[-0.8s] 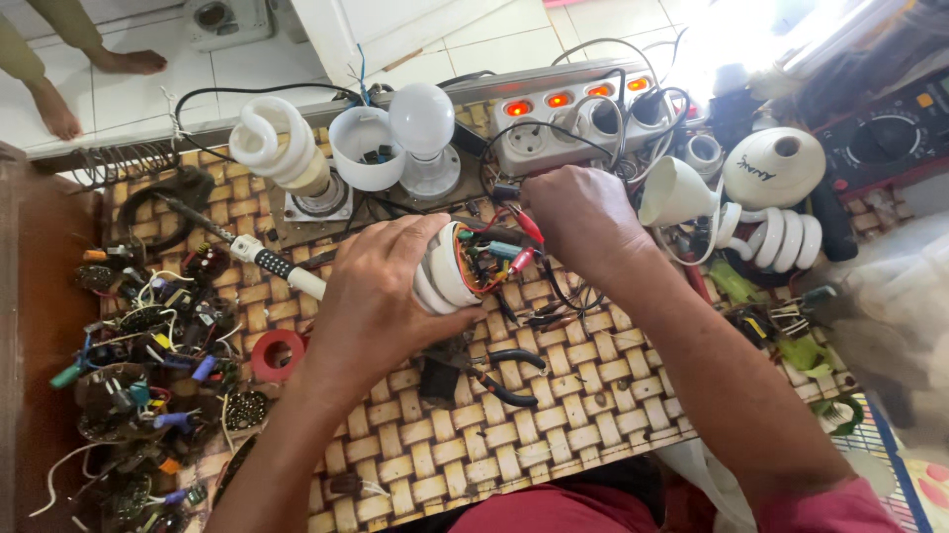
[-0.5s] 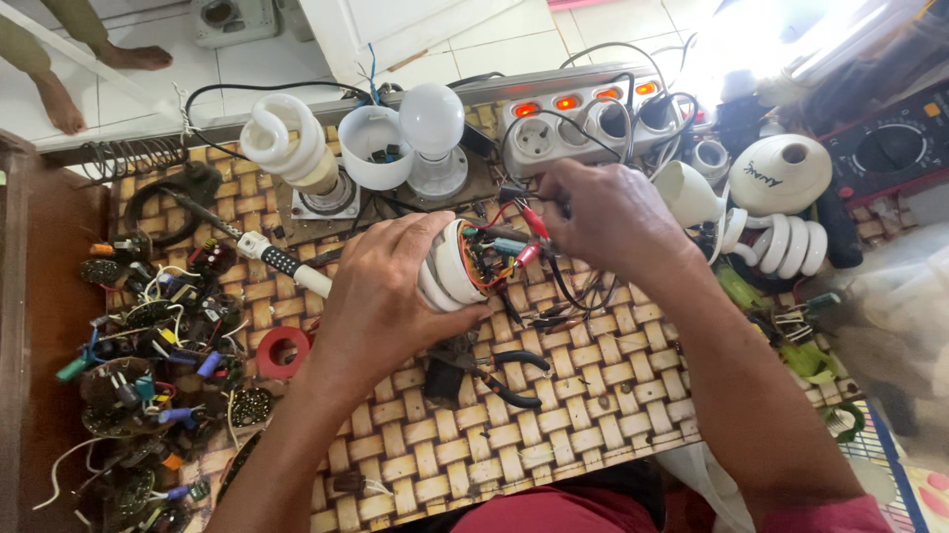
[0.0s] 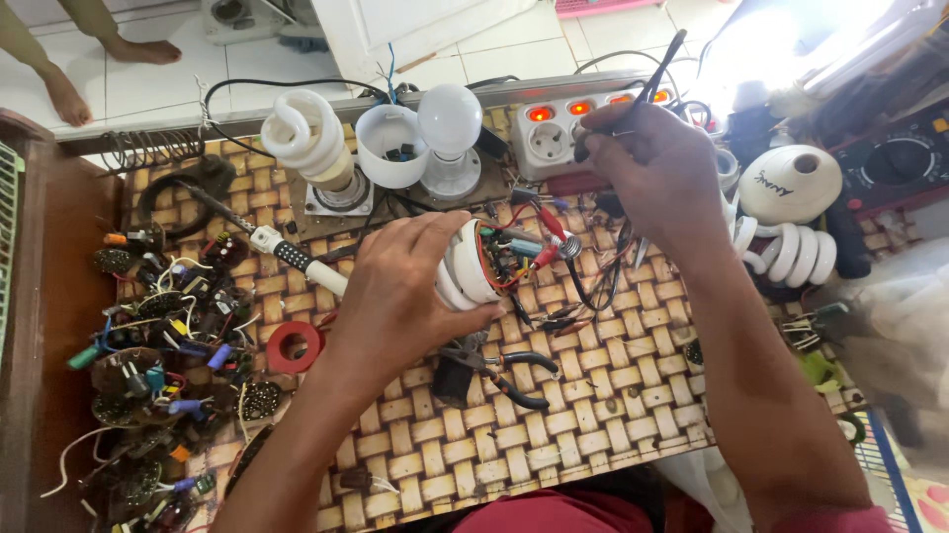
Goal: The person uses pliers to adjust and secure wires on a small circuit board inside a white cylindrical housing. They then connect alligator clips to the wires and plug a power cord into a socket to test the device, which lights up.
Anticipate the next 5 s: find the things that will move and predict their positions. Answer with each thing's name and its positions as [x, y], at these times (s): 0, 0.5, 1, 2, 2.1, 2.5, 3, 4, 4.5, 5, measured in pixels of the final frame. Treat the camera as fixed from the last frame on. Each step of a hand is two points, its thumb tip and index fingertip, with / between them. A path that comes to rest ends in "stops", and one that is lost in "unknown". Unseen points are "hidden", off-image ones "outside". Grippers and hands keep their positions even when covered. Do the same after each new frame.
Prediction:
black power plug with cord: [587, 144] [554, 121] [548, 127] [540, 142] [526, 154] [510, 150] [569, 130] [548, 136] stops
right hand: [591, 143]/[586, 123] [554, 104]/[566, 99] [548, 113]/[561, 113] [534, 137]/[541, 122] [524, 146]/[527, 123] [508, 165]/[509, 142] [570, 109]/[580, 106] [543, 126]/[559, 128] stops

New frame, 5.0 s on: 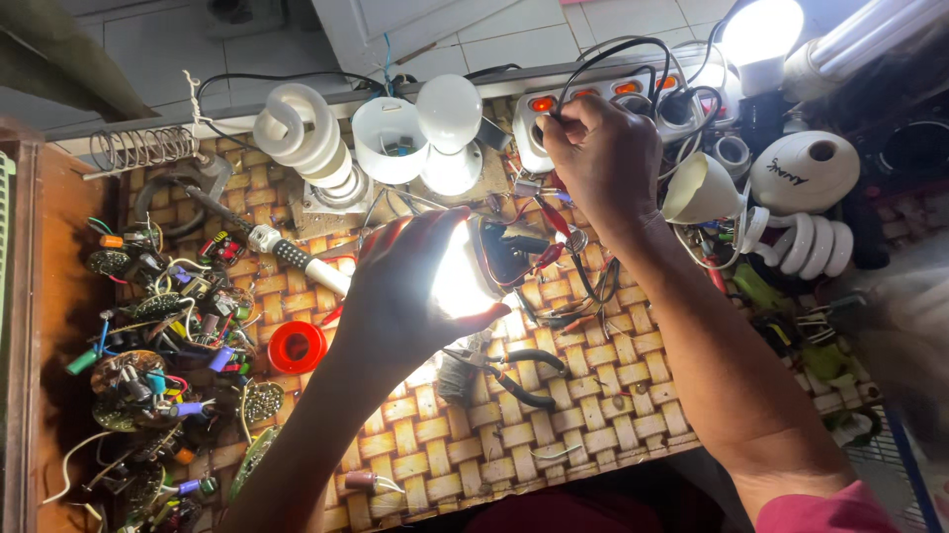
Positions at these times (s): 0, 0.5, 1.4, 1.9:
black power plug with cord: [546, 129] [546, 128] [565, 119] [590, 216]
right hand: [548, 116]/[559, 123] [547, 117]/[559, 124] [558, 99]/[571, 105] [569, 222]/[571, 201]

